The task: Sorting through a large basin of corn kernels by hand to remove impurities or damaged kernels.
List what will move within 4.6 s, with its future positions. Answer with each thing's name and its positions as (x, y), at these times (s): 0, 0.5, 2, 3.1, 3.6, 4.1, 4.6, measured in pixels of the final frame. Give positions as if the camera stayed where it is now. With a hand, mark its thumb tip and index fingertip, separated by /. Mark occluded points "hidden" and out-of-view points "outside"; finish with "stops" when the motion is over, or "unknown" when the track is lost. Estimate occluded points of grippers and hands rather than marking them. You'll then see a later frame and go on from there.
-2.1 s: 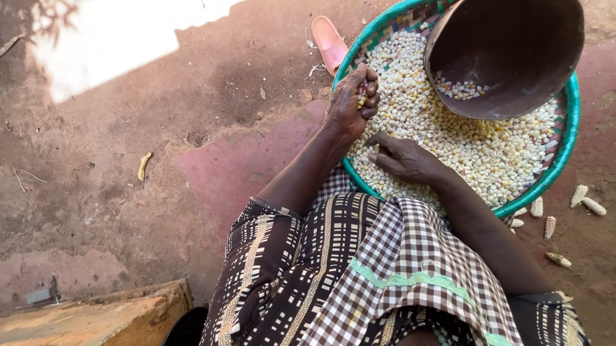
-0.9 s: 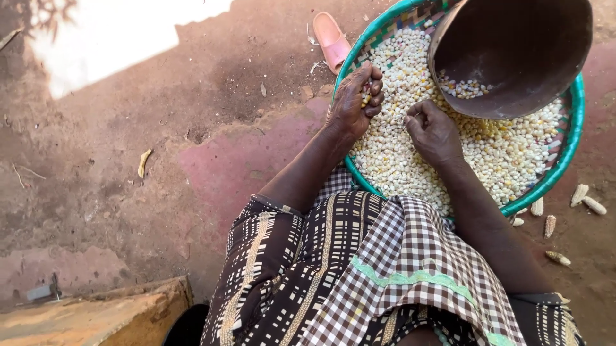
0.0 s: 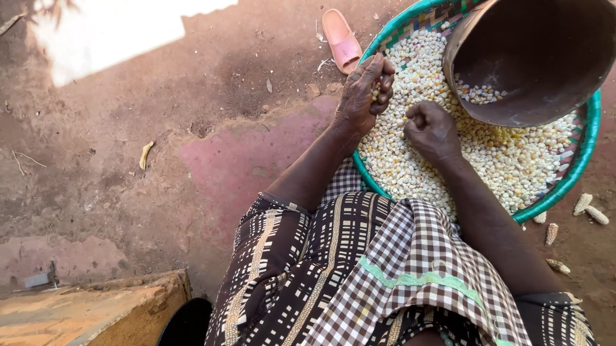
right hand: (410, 127)/(410, 122) (404, 136)/(403, 132) (394, 137)/(396, 135) (420, 131)/(413, 129) (400, 165)/(397, 158) (412, 141)/(407, 140) (399, 156)/(395, 150)

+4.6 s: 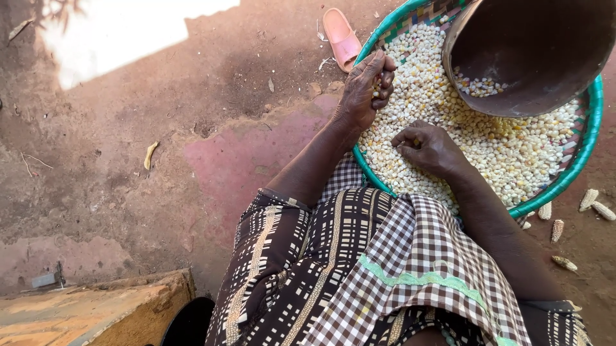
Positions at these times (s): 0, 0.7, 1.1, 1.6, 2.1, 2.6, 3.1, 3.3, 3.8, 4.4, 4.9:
right hand: (399, 153)/(396, 147) (424, 134)/(411, 121) (395, 141)/(395, 137) (396, 146)/(394, 141) (394, 144)/(394, 140) (392, 140)/(394, 139) (395, 142)/(394, 138) (395, 143)/(394, 140) (397, 137)/(398, 134) (395, 122)/(391, 123) (372, 134)/(372, 131)

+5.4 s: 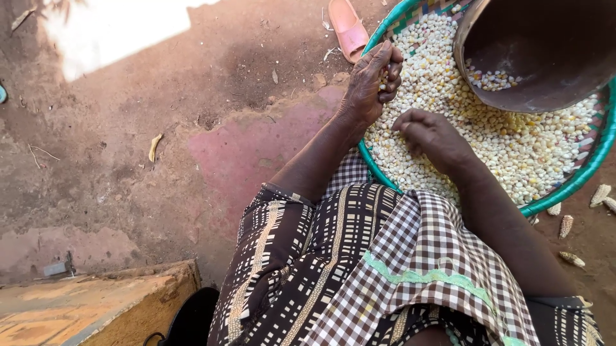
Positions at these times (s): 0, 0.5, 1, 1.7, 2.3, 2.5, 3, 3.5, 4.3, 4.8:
handful of discolored corn kernels: (383, 82) (382, 83) (384, 85) (384, 83) (385, 83) (385, 82) (394, 94) (424, 113) (529, 72) hidden
left hand: (386, 44)/(398, 59) (384, 46)/(397, 61) (388, 48)/(399, 63) (389, 48)/(400, 61) (390, 47)/(401, 61) (390, 46)/(401, 61) (392, 57)/(407, 73) (389, 84)/(440, 92) (400, 77)/(412, 88) (410, 38)/(423, 50)
right hand: (404, 128)/(396, 132) (383, 160)/(380, 154) (408, 132)/(406, 128) (395, 126)/(395, 122) (387, 131)/(389, 128) (390, 130)/(390, 127) (433, 103)/(418, 101) (444, 95)/(436, 97) (578, 51)/(550, 42) (433, 119)/(433, 116)

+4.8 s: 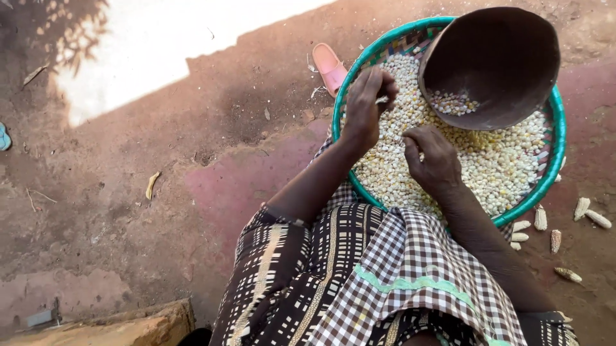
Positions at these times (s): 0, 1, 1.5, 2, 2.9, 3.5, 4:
left hand: (378, 72)/(390, 81) (385, 55)/(394, 62) stops
right hand: (408, 140)/(407, 136) (382, 163)/(394, 155) (382, 160)/(393, 138) (420, 156)/(414, 137) (398, 139)/(403, 138) (391, 153)/(389, 151) (392, 157)/(390, 153)

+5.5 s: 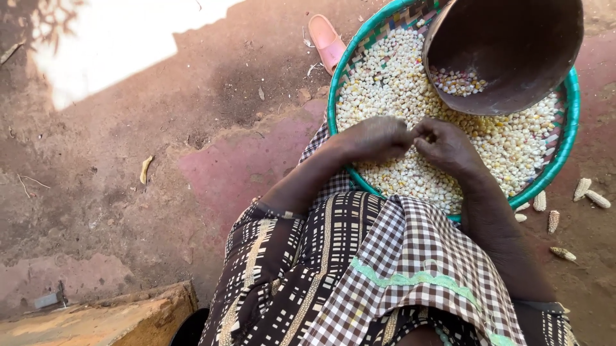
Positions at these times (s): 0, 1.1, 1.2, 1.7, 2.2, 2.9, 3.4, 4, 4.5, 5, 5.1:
left hand: (401, 154)/(405, 151) (391, 152)/(393, 146) (392, 156)/(394, 150) (392, 158)/(396, 148) (450, 285)/(516, 270) (574, 208)/outside unknown
right hand: (418, 146)/(416, 140) (408, 142)/(410, 137) (408, 142)/(411, 138) (411, 140)/(413, 136) (421, 128)/(421, 131) (389, 131)/(384, 131) (367, 147)/(373, 117) (408, 119)/(404, 116) (393, 119)/(396, 113) (420, 110)/(414, 107) (416, 109)/(413, 111)

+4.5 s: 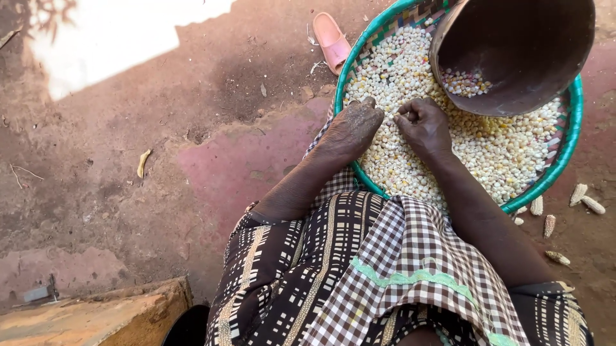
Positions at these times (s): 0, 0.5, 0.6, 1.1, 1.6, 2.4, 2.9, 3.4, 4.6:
left hand: (369, 125)/(373, 124) (390, 97)/(393, 95) (396, 98)/(397, 95) (400, 101)/(402, 98) (400, 82)/(401, 79) (402, 103)/(404, 101) (400, 109)/(400, 105) (405, 77)/(407, 80) (414, 107)/(411, 105)
right hand: (397, 121)/(400, 115) (424, 113)/(419, 110) (421, 112)/(417, 113) (417, 118)/(413, 111) (415, 126)/(412, 121) (416, 129)/(411, 125) (414, 131)/(410, 129) (413, 132)/(412, 131) (441, 129)/(437, 124)

